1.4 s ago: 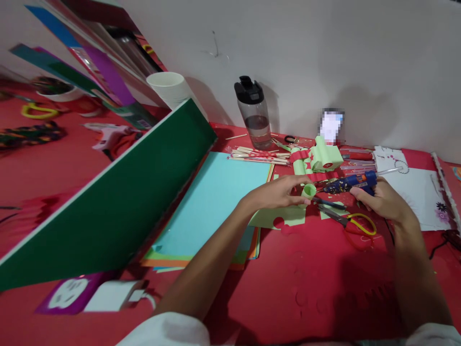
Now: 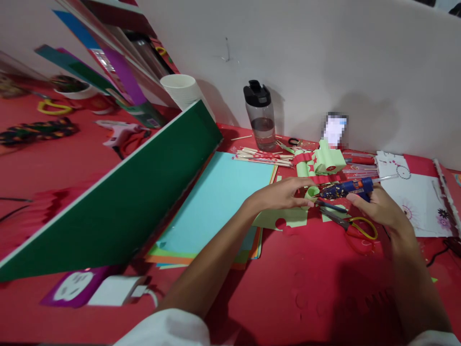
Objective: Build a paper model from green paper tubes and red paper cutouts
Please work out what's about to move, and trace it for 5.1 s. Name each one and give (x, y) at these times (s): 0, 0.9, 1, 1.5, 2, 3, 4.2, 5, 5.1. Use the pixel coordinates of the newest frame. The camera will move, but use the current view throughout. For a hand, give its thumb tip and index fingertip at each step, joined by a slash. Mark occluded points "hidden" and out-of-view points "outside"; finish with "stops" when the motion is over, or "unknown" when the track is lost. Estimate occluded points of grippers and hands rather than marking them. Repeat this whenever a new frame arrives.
left hand: (315, 205)/(317, 196) (317, 206)/(317, 200) (317, 206)/(316, 201) (318, 206)/(313, 202) stops
right hand: (343, 194)/(343, 201) (340, 194)/(337, 196) (340, 193)/(336, 194) (340, 193)/(336, 194) (341, 191)/(338, 194) (342, 189)/(345, 199) (347, 188)/(348, 196) (350, 189)/(353, 199) (349, 189)/(352, 198)

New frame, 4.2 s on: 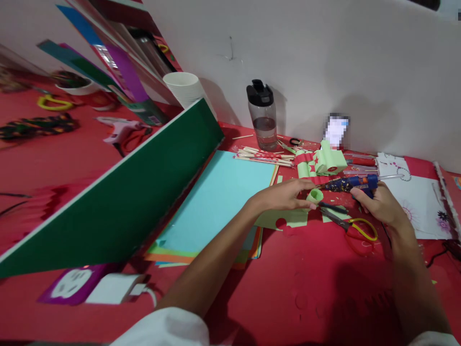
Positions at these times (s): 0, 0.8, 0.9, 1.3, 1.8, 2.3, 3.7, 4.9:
blue hot glue gun: (356, 183) (359, 183) (359, 183) (361, 184) (362, 187) (363, 189) (363, 189) (359, 190)
right hand: (348, 189)/(349, 197) (351, 190)/(354, 200) (351, 190)/(353, 199) (352, 190)/(353, 199) (354, 193)/(352, 197) (354, 196)/(349, 197) stops

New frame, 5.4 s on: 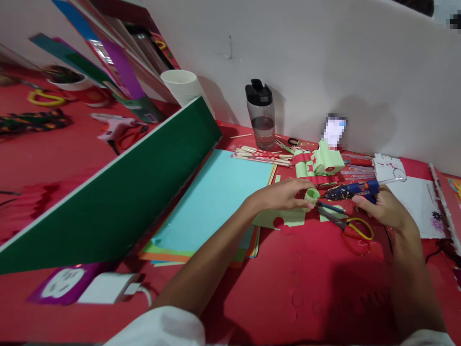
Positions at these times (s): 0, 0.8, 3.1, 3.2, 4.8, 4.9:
blue hot glue gun: (358, 189) (363, 187) (375, 192) (373, 192) (379, 192) (379, 192)
red paper circle: (278, 223) (278, 223) (278, 223) (278, 223) (280, 214) (282, 210)
left hand: (315, 206)/(310, 202) (315, 207)/(311, 204) (293, 203)/(290, 200) (290, 205)/(287, 201) (279, 215)/(278, 210) (282, 209)/(278, 206)
right hand: (349, 196)/(345, 200) (353, 193)/(353, 198) (379, 203)/(380, 205) (378, 205)/(377, 204) (386, 200)/(390, 195) unknown

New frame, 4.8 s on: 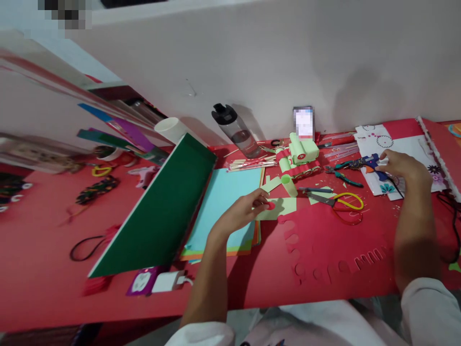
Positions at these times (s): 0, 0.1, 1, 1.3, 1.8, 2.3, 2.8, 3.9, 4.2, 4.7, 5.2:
red paper circle: (270, 206) (268, 202) (277, 163) (277, 162) (278, 168) (282, 169) (281, 174) (284, 178) (283, 179) (284, 179) (289, 179)
left hand: (269, 206)/(269, 203) (267, 200)/(266, 200) (279, 162)/(277, 166) (277, 161)/(275, 166) (282, 162)/(275, 168) (286, 165)/(277, 171) (274, 172)/(275, 174) (277, 187)/(284, 184) (278, 188)/(286, 184) (287, 195)/(294, 184) (290, 196)/(290, 190)

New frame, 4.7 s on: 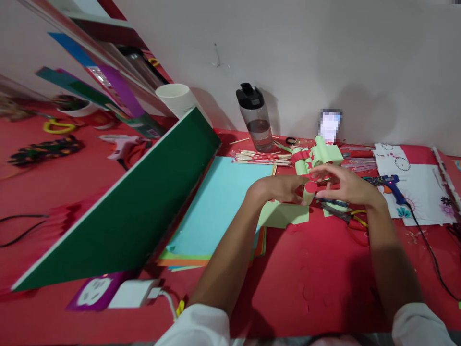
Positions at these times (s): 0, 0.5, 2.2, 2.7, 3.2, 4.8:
left hand: (306, 204)/(310, 192) (308, 205)/(307, 198) (309, 204)/(302, 199) (310, 203)/(304, 198) (309, 202)/(306, 196) (320, 204)/(311, 194)

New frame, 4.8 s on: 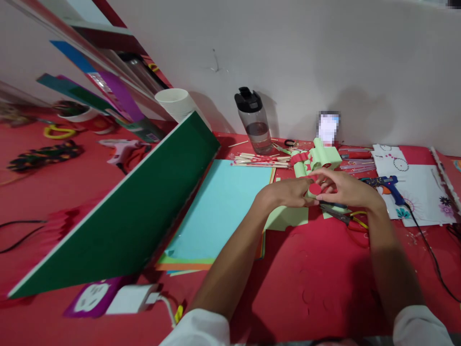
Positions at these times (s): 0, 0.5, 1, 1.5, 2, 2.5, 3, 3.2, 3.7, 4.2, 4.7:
short green paper tube: (312, 195) (311, 194) (308, 191) (307, 191) stops
red paper circle: (315, 189) (314, 189) (310, 183) (309, 183) (308, 183) (308, 183) (308, 182) (308, 184) (309, 185) (307, 182) (306, 181)
right hand: (316, 200)/(307, 180) (319, 198)/(307, 182) (316, 193)/(307, 176) (315, 190)/(307, 175) (311, 193)/(305, 175) (311, 191)/(305, 174) (310, 188)/(305, 175) (309, 194)/(304, 175) (310, 200)/(305, 182) (305, 196)/(306, 190) (308, 196)/(306, 188)

